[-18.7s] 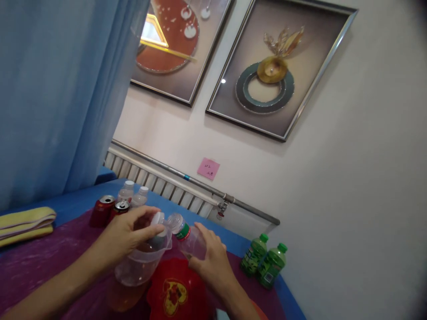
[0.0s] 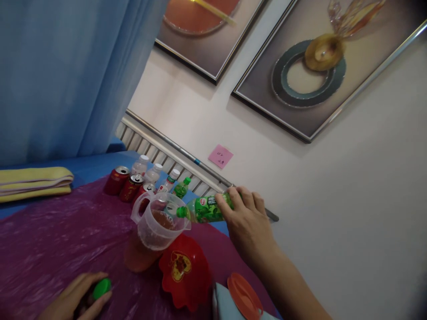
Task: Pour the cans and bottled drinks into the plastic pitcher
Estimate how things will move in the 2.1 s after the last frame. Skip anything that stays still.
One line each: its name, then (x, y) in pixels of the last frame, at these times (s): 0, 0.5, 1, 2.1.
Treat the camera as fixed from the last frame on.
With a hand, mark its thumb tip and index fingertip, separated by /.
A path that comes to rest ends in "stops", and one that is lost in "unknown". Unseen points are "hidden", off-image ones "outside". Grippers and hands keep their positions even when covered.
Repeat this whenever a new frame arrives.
green tea bottle: (210, 209) (211, 209) (210, 246) (236, 271)
green bottle cap: hidden hidden (167, 226) (220, 237)
right hand: (229, 206)/(218, 196) (229, 208)/(218, 197) (225, 271)/(217, 235) (238, 308)/(259, 283)

